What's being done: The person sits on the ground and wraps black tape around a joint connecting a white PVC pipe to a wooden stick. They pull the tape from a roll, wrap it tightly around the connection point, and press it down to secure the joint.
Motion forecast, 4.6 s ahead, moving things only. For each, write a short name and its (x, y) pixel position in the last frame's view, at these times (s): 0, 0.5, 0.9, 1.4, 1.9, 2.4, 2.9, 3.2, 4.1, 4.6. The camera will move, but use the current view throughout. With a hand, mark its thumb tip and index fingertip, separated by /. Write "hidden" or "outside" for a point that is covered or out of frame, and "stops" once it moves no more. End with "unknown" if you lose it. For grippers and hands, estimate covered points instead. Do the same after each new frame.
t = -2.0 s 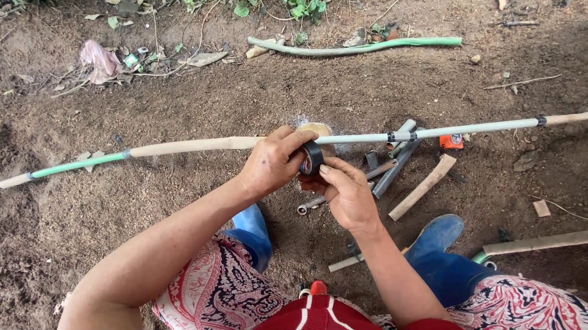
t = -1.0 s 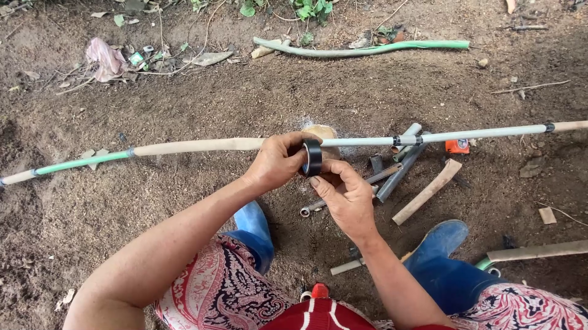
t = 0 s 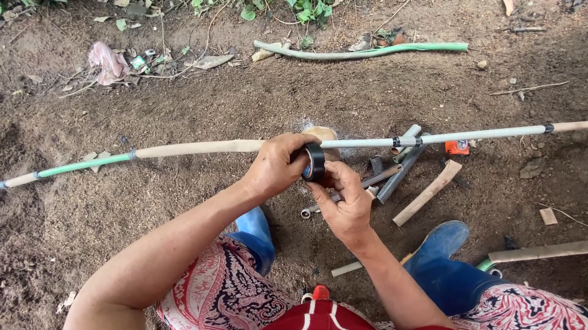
right hand: (310, 184)/(330, 161) (311, 186)/(328, 168) (309, 186)/(326, 171) (307, 188)/(322, 175) (305, 189)/(322, 176) (309, 189)/(322, 183) (309, 186)/(318, 182) (309, 189)/(328, 174) (304, 187)/(322, 173) (314, 184)/(320, 168)

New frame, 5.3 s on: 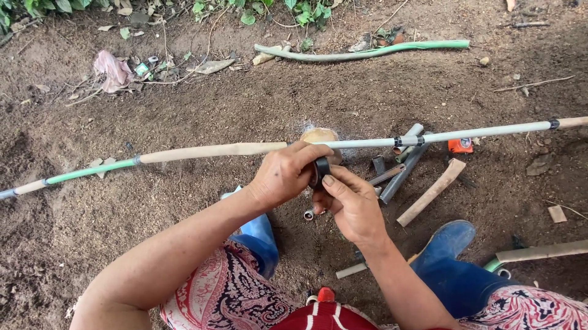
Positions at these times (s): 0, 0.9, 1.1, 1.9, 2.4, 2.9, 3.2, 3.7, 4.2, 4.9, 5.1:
roll of black tape: (319, 172) (321, 175) (325, 176) (323, 171) (322, 173) (316, 165) (317, 169) (320, 170) (324, 168) (338, 160) (345, 161)
left hand: (313, 165)/(332, 150) (314, 163)/(334, 151) (317, 160)/(336, 151) (317, 159)/(334, 148) (318, 161)/(336, 150) (310, 163)/(327, 146) (311, 166)/(330, 148) (311, 165)/(331, 149) (326, 161)/(339, 138) (327, 176)/(326, 171) (331, 178)/(332, 166)
right hand: (326, 180)/(320, 176) (334, 184)/(323, 175) (328, 192)/(322, 178) (327, 188)/(322, 175) (324, 190)/(320, 177) (311, 185)/(331, 162) (311, 189)/(326, 177) (312, 189)/(323, 187) (314, 188)/(325, 175) (328, 188)/(330, 174) (341, 186)/(340, 172)

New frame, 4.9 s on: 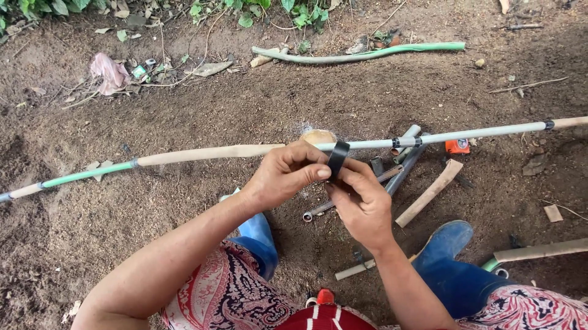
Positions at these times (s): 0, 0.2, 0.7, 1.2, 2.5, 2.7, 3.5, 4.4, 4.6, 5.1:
roll of black tape: (337, 159) (345, 161) (349, 163) (344, 155) (340, 155) (343, 155) (348, 157) (347, 160) (349, 159) (334, 160)
left hand: (327, 175)/(326, 171) (331, 177)/(332, 165) (329, 177)/(331, 164) (328, 174)/(330, 160) (332, 176)/(331, 162) (332, 179)/(333, 165) (330, 173)/(330, 162) (333, 170)/(332, 162) (337, 171)/(337, 161) (329, 172)/(326, 149)
right hand: (328, 187)/(330, 173) (341, 185)/(340, 171) (338, 181)/(342, 175) (337, 177)/(340, 166) (340, 177)/(340, 163) (347, 176)/(346, 162) (339, 179)/(341, 171) (331, 181)/(336, 175) (331, 179)/(336, 173) (329, 191)/(329, 167)

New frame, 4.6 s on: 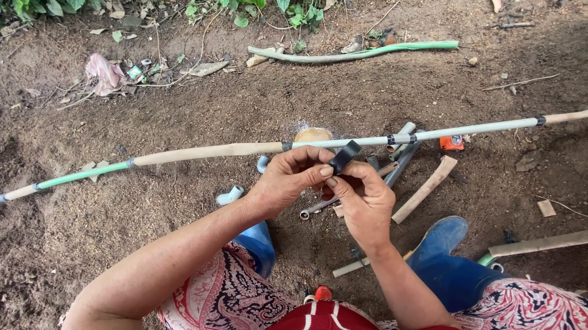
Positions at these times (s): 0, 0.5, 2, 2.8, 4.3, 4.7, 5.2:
roll of black tape: (344, 158) (329, 158) (314, 186) (314, 185) (311, 188) stops
left hand: (332, 170)/(332, 159) (324, 170)/(321, 148) (319, 198)/(328, 177) (316, 193)/(325, 172) (309, 194)/(320, 176) stops
right hand: (326, 177)/(331, 171) (325, 189)/(324, 165) (318, 198)/(326, 195) (317, 195)/(334, 206) (311, 202)/(332, 201) (311, 201)/(326, 187) (306, 204)/(321, 183)

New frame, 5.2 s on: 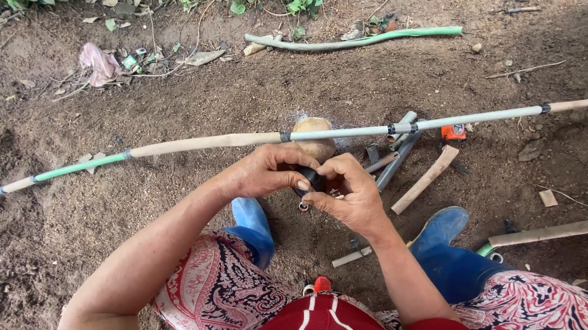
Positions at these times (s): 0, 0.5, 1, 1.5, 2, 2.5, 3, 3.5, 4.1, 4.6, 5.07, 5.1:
roll of black tape: (308, 181) (308, 181) (317, 90) (325, 77) (317, 78) (321, 80) (323, 82) (323, 84) (327, 89) (327, 87) (332, 89) (331, 88)
left hand: (307, 188)/(318, 168) (309, 185)/(319, 166) (302, 64)/(313, 65) (319, 31)/(329, 58) (314, 35)/(322, 55) (318, 37)/(325, 60) (322, 41)/(327, 63) (320, 42)/(327, 65) (330, 45)/(333, 73) (325, 42)/(329, 68) (335, 45)/(336, 72) (334, 44)/(336, 71)
right hand: (307, 197)/(323, 175) (309, 190)/(329, 189) (317, 98)/(339, 68) (318, 86)/(336, 87) (309, 94)/(324, 80) (313, 94)/(338, 96) (316, 94)/(330, 85) (313, 103)/(337, 88) (321, 98)/(338, 94) (315, 104)/(334, 89) (326, 99)/(344, 109) (326, 98)/(345, 109)

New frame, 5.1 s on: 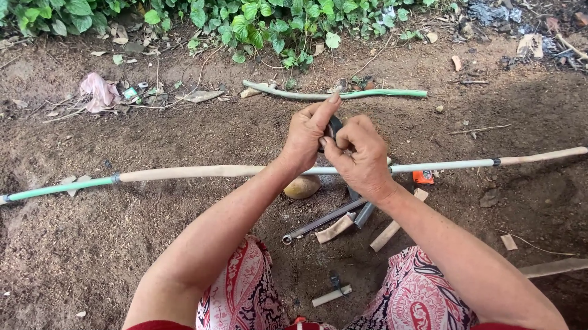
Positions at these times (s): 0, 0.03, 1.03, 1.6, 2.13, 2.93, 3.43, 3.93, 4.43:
roll of black tape: (331, 131) (330, 130) (325, 130) (326, 129) (329, 130) (326, 134) (324, 132) (324, 134) (317, 128)
left hand: (334, 99)/(333, 119) (333, 98)/(333, 118) (325, 95)/(327, 119) (323, 95)/(325, 118) (329, 98)/(328, 119) (331, 94)/(328, 122) (327, 91)/(324, 120) (330, 93)/(328, 121) (319, 89)/(322, 113)
right hand: (327, 138)/(342, 146) (327, 137)/(343, 146) (320, 139)/(335, 131) (318, 142)/(338, 131) (321, 140)/(341, 150) (347, 131)/(341, 126) (361, 131)/(356, 126) (349, 134)/(338, 129) (350, 139)/(344, 133)

